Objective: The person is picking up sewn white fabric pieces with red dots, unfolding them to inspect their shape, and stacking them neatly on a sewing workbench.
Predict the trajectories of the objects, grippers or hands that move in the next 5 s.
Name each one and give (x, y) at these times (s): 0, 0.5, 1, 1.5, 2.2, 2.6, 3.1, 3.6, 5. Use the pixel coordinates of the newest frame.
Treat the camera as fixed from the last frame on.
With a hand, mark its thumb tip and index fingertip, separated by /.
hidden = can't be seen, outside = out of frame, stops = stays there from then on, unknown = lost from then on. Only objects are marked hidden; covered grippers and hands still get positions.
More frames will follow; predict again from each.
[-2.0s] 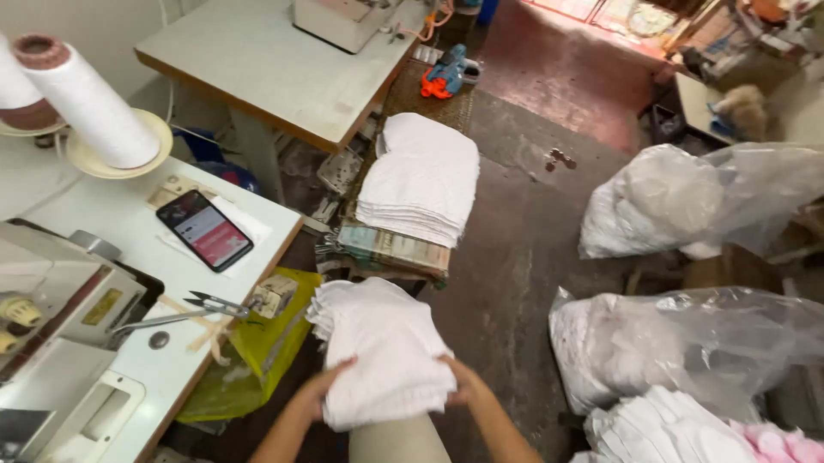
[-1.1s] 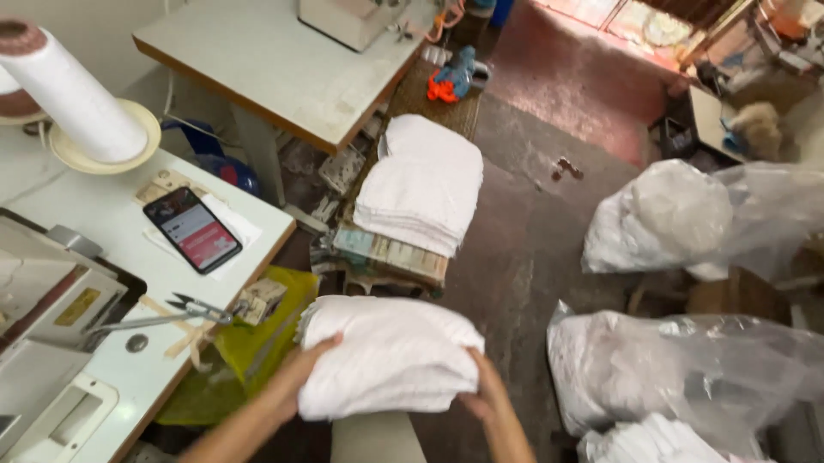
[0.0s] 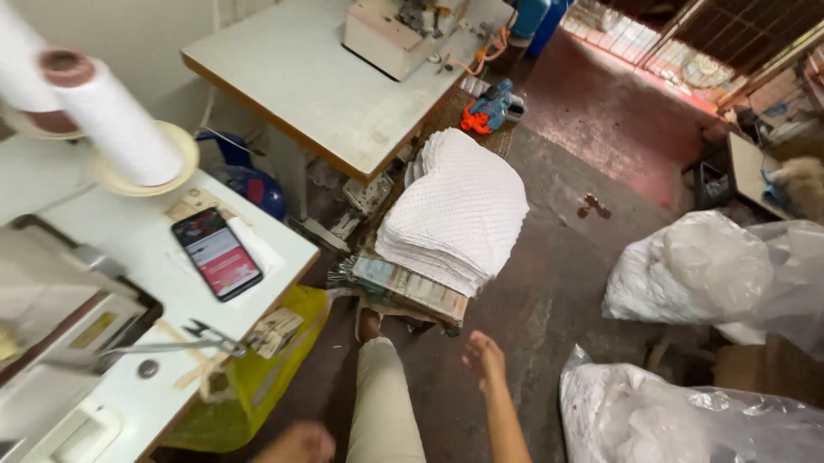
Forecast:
left hand: (327, 439)/(337, 433) outside outside outside outside outside outside outside outside
right hand: (473, 337)/(472, 333) (252, 426)/(248, 420) outside outside outside outside outside outside outside

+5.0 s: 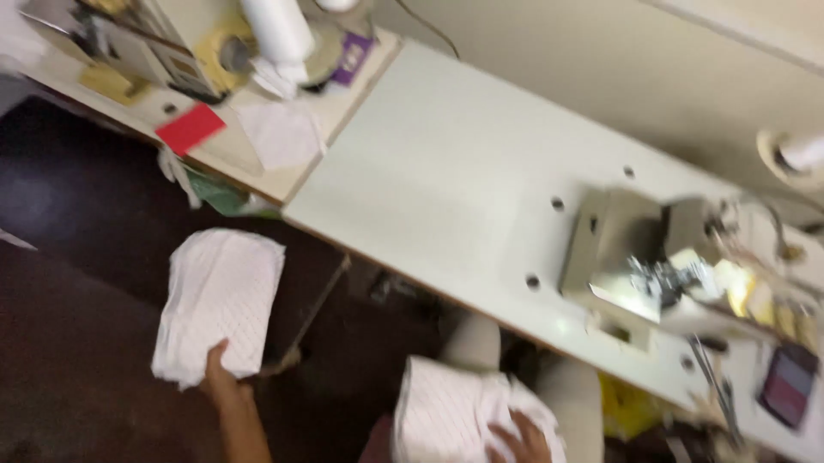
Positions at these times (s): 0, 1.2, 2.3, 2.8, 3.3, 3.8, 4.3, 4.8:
thick stack of red-dotted white fabric pieces: (470, 418) (477, 435) stops
single red-dotted white fabric piece: hidden outside (702, 287) (561, 192) (546, 199) (604, 211) stops
single red-dotted white fabric piece: hidden outside (501, 186) (399, 174) (349, 191) (440, 211) (543, 245) (665, 228)
left hand: (227, 341)/(209, 337) (507, 416)/(489, 346) (540, 116)/(544, 100) (410, 183)/(391, 175) (356, 160)/(360, 138) (491, 150)/(507, 141) (609, 211)/(646, 187) (680, 255)/(672, 217)
right hand: (548, 432)/(520, 412) (703, 425)/(690, 424) (652, 227)/(640, 246) (485, 245)/(498, 216) (493, 273)/(491, 253) (531, 242)/(536, 209) (607, 257)/(644, 168) (658, 192)/(683, 140)

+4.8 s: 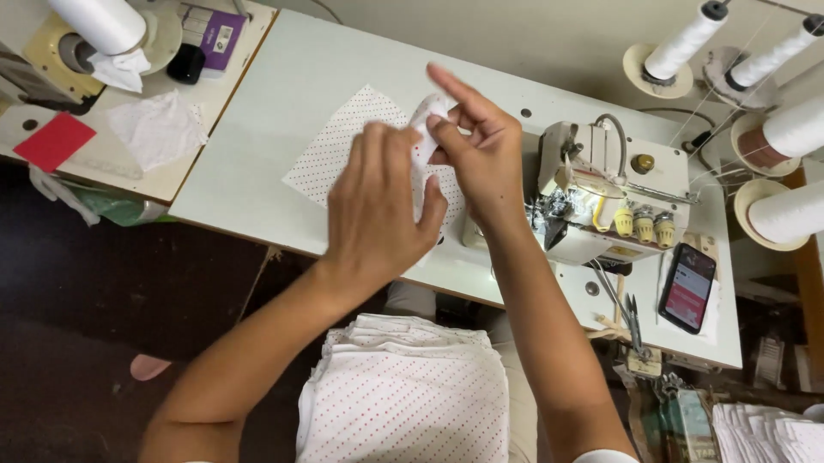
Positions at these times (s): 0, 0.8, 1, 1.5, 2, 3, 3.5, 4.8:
single red-dotted white fabric piece: (431, 154) (375, 134) (360, 141) (360, 50) (274, 91) (379, 51) (356, 164) (343, 170)
left hand: (432, 177)/(417, 142) (315, 42)/(317, 38) (301, 30)/(305, 27) (394, 8)/(398, 16) (319, 9)/(316, 11) unknown
right hand: (430, 121)/(436, 65) (473, 164)/(488, 157) (449, 135)/(462, 138) (396, 81)/(417, 25) (303, 213)/(315, 187) (479, 72)/(481, 73) (385, 242)/(377, 236) (493, 320)/(498, 288)

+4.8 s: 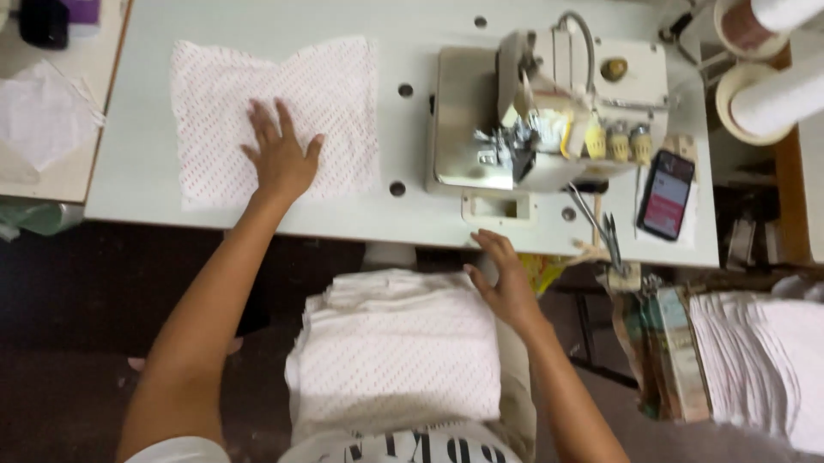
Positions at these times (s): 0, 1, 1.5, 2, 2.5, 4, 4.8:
thin stack of red-dotted white fabric pieces: hidden (455, 386) (487, 297) (480, 275) (432, 248) (269, 143) (266, 146)
left hand: (324, 139)/(285, 102) (414, 339)/(425, 316) (479, 292)/(449, 233) (462, 263)/(434, 207) (379, 215)/(399, 219) (213, 158)/(202, 166) (301, 92)/(255, 89)
right hand: (469, 267)/(469, 233) (552, 338)/(541, 318) (541, 255)/(478, 232) (466, 259)/(463, 224) (477, 232)/(470, 230) (390, 209)/(393, 182) (441, 272)/(435, 263)

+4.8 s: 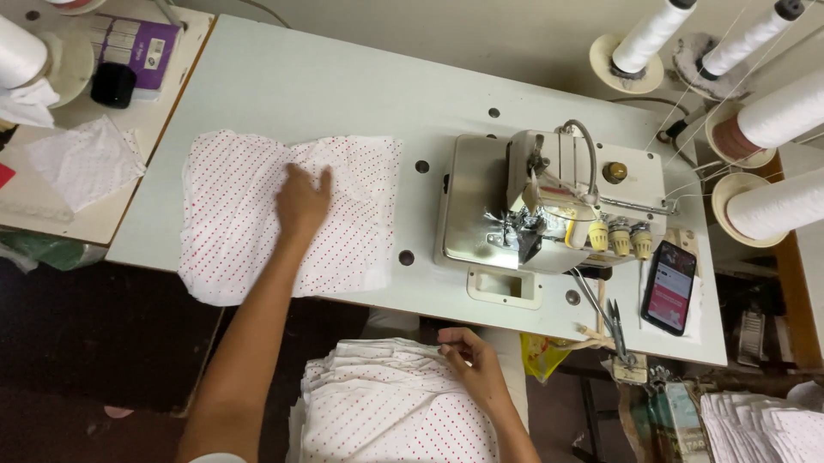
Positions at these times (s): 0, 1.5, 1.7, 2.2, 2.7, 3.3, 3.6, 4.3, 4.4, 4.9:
thin stack of red-dotted white fabric pieces: (290, 216) (293, 233) stops
thin stack of red-dotted white fabric pieces: hidden hidden hidden (473, 435) (450, 357) (477, 359) (475, 367) (437, 414) (430, 428) (403, 420)
left hand: (327, 168)/(286, 162) outside/(455, 457) outside/(456, 453) (450, 450)/(459, 446) (412, 303)/(422, 301) (505, 427)/(463, 342) (487, 395)/(450, 330) (355, 360)/(379, 362) (314, 364)/(351, 366) (315, 424)/(311, 373)
right hand: (444, 347)/(439, 337) outside outside (586, 400)/(583, 380) (539, 371)/(481, 335) (529, 374)/(463, 345) (501, 384)/(455, 351) (527, 404)/(505, 392) (529, 411)/(508, 404) (509, 447)/(514, 451)

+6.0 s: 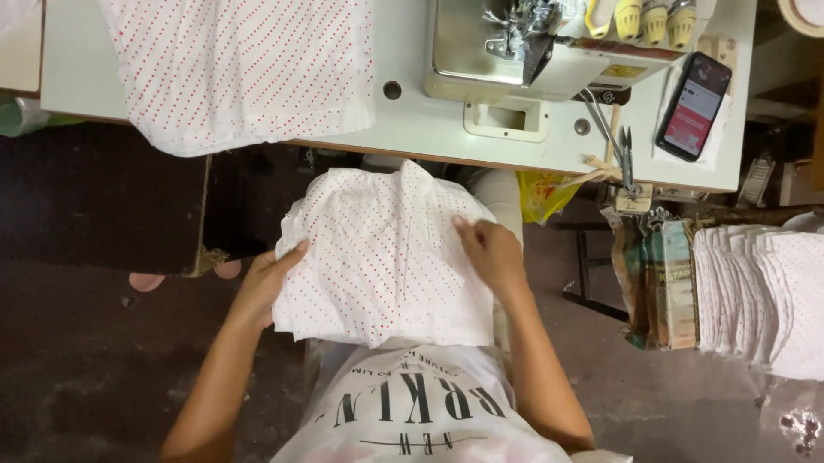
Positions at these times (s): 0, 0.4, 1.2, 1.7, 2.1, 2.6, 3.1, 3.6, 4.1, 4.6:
thin stack of red-dotted white fabric pieces: (386, 257) (390, 256) (392, 257) (392, 258) (393, 257) (390, 263) (409, 257) (545, 196) (439, 273) (462, 264)
left hand: (310, 242)/(315, 253) (310, 243)/(313, 251) (325, 251)/(321, 261) (329, 255)/(320, 262) (314, 256)/(292, 228) (332, 266)/(316, 266) (354, 234)/(334, 177) (616, 130)/(605, 58) (338, 275)/(354, 300) (396, 271)/(399, 248)
right hand: (444, 230)/(447, 249) (497, 228)/(499, 233) (353, 295)/(360, 272) (478, 255)/(471, 261) (432, 241)/(426, 237) (429, 292)/(416, 275) (479, 323)/(482, 294) (542, 244)/(557, 214) (506, 281)/(513, 270) (513, 318)/(519, 267)

